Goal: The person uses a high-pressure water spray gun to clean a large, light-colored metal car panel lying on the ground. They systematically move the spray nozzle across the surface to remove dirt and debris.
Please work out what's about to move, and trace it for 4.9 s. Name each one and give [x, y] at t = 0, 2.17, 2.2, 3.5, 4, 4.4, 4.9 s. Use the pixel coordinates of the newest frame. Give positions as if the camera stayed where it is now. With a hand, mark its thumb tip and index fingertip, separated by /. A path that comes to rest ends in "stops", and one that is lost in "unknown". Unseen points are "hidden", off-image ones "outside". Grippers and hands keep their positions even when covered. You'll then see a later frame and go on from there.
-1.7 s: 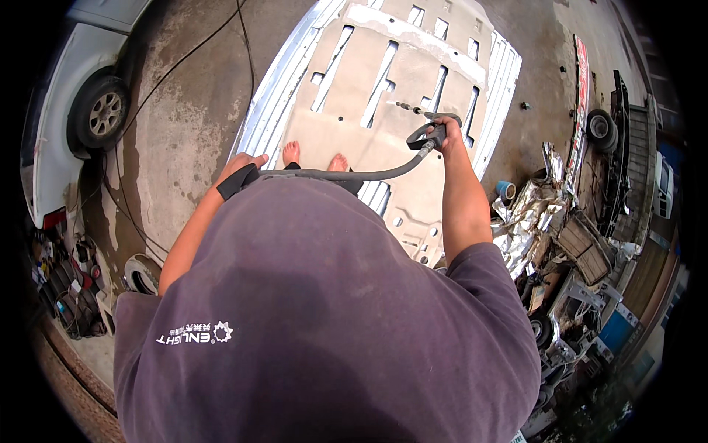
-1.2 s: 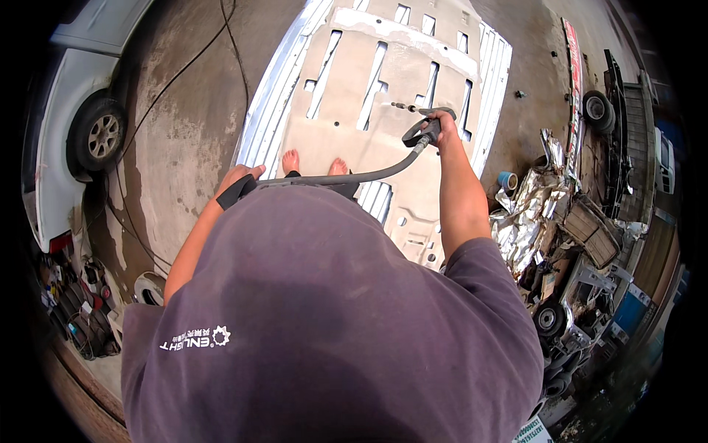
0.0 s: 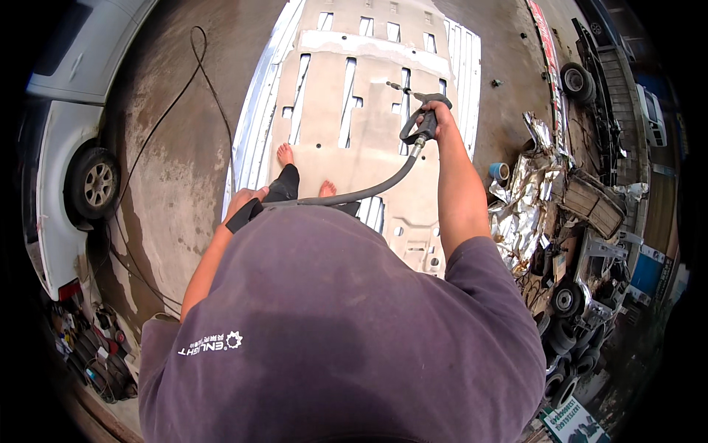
black pressure washer spray gun: [425, 114] outside outside outside outside outside outside
long grey pressure washer hose: [332, 199] [326, 20] [326, 20] outside outside outside outside
left hand: [265, 191]/[258, 203] [271, 20]/[262, 35] [270, 20]/[262, 35] outside/[241, 2] outside/[239, 2] outside/[242, 1] outside/[248, 4]
right hand: [425, 106]/[424, 108] outside outside outside outside outside outside

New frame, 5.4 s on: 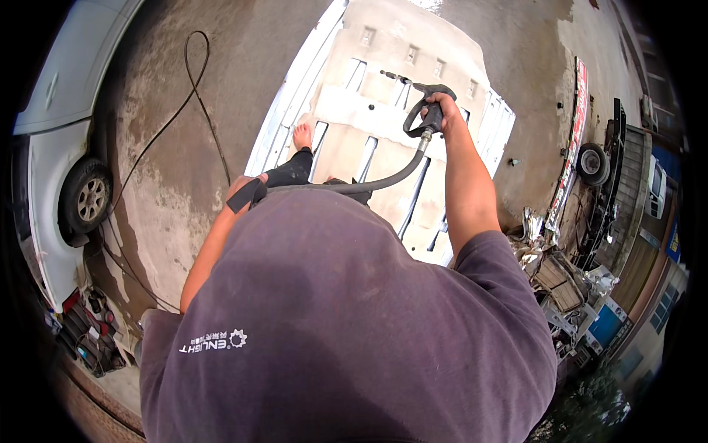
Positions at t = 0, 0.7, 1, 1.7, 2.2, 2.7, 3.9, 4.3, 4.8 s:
black pressure washer spray gun: [427, 106] [421, 110] [416, 109] [427, 112] [425, 102] [427, 94] [445, 50] [450, 37] [446, 31]
long grey pressure washer hose: [337, 188] [334, 182] [333, 182] [336, 175] [333, 165] [326, 155] [359, 91] [370, 78] [369, 69]
left hand: [264, 174]/[254, 193] [262, 168]/[253, 189] [259, 169]/[251, 189] [260, 164]/[249, 185] [257, 155]/[247, 176] [251, 137]/[242, 156] [271, 80]/[262, 103] [284, 70]/[274, 92] [279, 67]/[271, 91]
right hand: [428, 97]/[428, 100] [420, 99]/[419, 101] [416, 99]/[415, 101] [426, 102]/[426, 104] [426, 91]/[425, 94] [430, 87]/[429, 89] [448, 41]/[448, 43] [452, 29]/[451, 32] [446, 22]/[445, 25]

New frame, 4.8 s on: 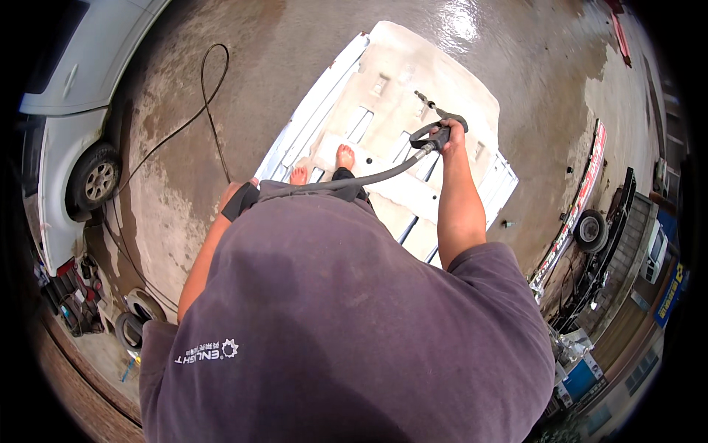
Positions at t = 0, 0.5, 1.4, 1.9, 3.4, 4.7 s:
black pressure washer spray gun: [439, 130] [439, 122] [447, 113] [450, 111] [434, 126] [410, 125]
long grey pressure washer hose: [337, 184] [340, 183] [363, 178] [365, 180] [325, 191] [296, 190]
left hand: [254, 178]/[247, 197] [258, 183]/[250, 204] [297, 179]/[289, 201] [303, 184]/[290, 200] [243, 186]/[241, 206] [214, 193]/[215, 202]
right hand: [442, 120]/[440, 122] [442, 112]/[442, 114] [451, 102]/[451, 104] [453, 101]/[451, 103] [438, 116]/[437, 117] [415, 113]/[412, 115]

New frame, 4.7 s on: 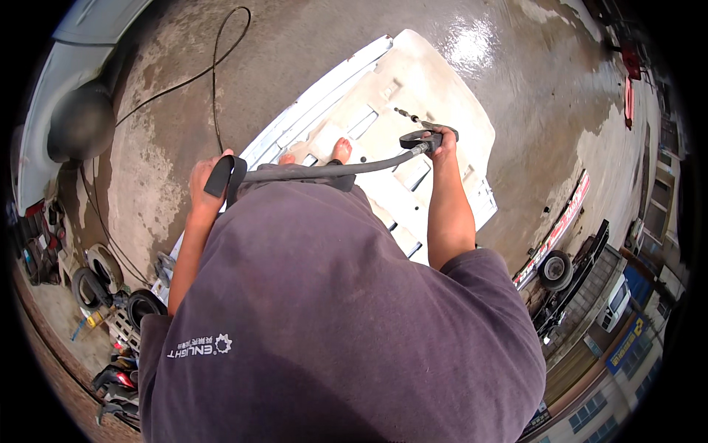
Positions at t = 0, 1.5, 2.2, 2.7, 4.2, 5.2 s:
black pressure washer spray gun: [428, 135] [418, 134] [412, 131] [413, 127] [391, 131] [366, 138]
long grey pressure washer hose: [321, 172] [300, 175] [297, 178] [296, 182] [246, 183] [222, 191]
left hand: [233, 154]/[227, 165] [207, 165]/[206, 177] [207, 170]/[204, 181] [204, 171]/[200, 183] [156, 159]/[159, 179] [138, 163]/[141, 182]
right hand: [436, 126]/[432, 126] [421, 123]/[418, 124] [416, 121]/[415, 122] [417, 117]/[416, 118] [398, 119]/[396, 120] [372, 127]/[372, 127]

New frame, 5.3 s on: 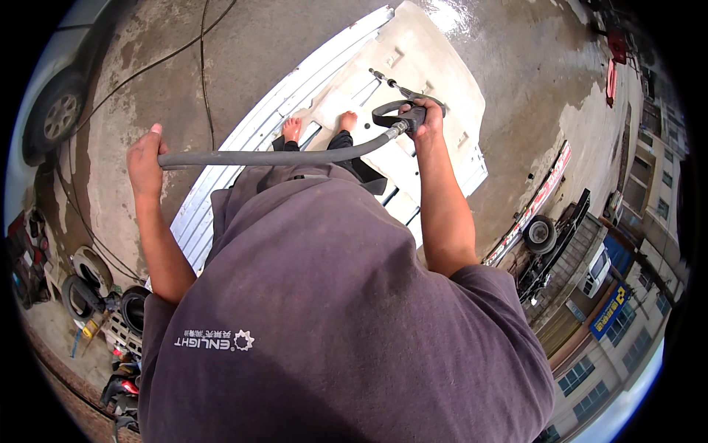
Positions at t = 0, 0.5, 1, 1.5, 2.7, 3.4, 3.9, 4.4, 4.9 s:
black pressure washer spray gun: [410, 109] [410, 104] [397, 115] [425, 95] [495, 70] [475, 37] [468, 28] [466, 29] [473, 35]
long grey pressure washer hose: [273, 158] [275, 156] [270, 153] [292, 138] [425, 86] [416, 36] [411, 31] [411, 32] [418, 37]
left hand: [155, 126]/[160, 153] [163, 128]/[164, 155] [156, 120]/[157, 146] [179, 103]/[175, 131] [352, 38]/[336, 62] outside/[334, 9] outside/[326, 12] outside/[328, 11] outside/[336, 11]
right hand: [417, 100]/[415, 100] [417, 94]/[417, 94] [402, 105]/[399, 106] [432, 86]/[429, 87] [500, 62]/[496, 63] [478, 30]/[475, 33] [470, 20]/[468, 23] [469, 21]/[466, 23] [475, 27]/[472, 29]

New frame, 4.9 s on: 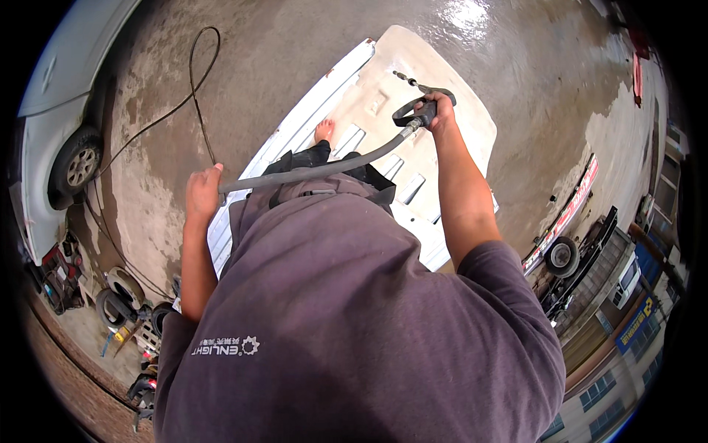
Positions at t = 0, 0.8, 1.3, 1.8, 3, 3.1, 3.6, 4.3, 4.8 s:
black pressure washer spray gun: [425, 106] [440, 123] [445, 118] [456, 117] [491, 89] [498, 89] [503, 71] [520, 92] [528, 118]
long grey pressure washer hose: [312, 172] [319, 182] [322, 175] [340, 175] [431, 179] [443, 173] [468, 164] [478, 171] [478, 158]
left hand: [218, 166]/[216, 183] [225, 162]/[220, 177] [228, 156]/[224, 172] [248, 155]/[241, 172] [367, 153]/[351, 167] [380, 151]/[365, 167] [417, 151]/[402, 161] [440, 153]/[422, 163] [443, 118]/[424, 131]
right hand: [427, 95]/[425, 97] [444, 114]/[442, 116] [450, 108]/[448, 109] [458, 106]/[456, 108] [486, 80]/[487, 83] [493, 79]/[493, 82] [500, 62]/[499, 64] [518, 80]/[517, 82] [529, 108]/[527, 110]

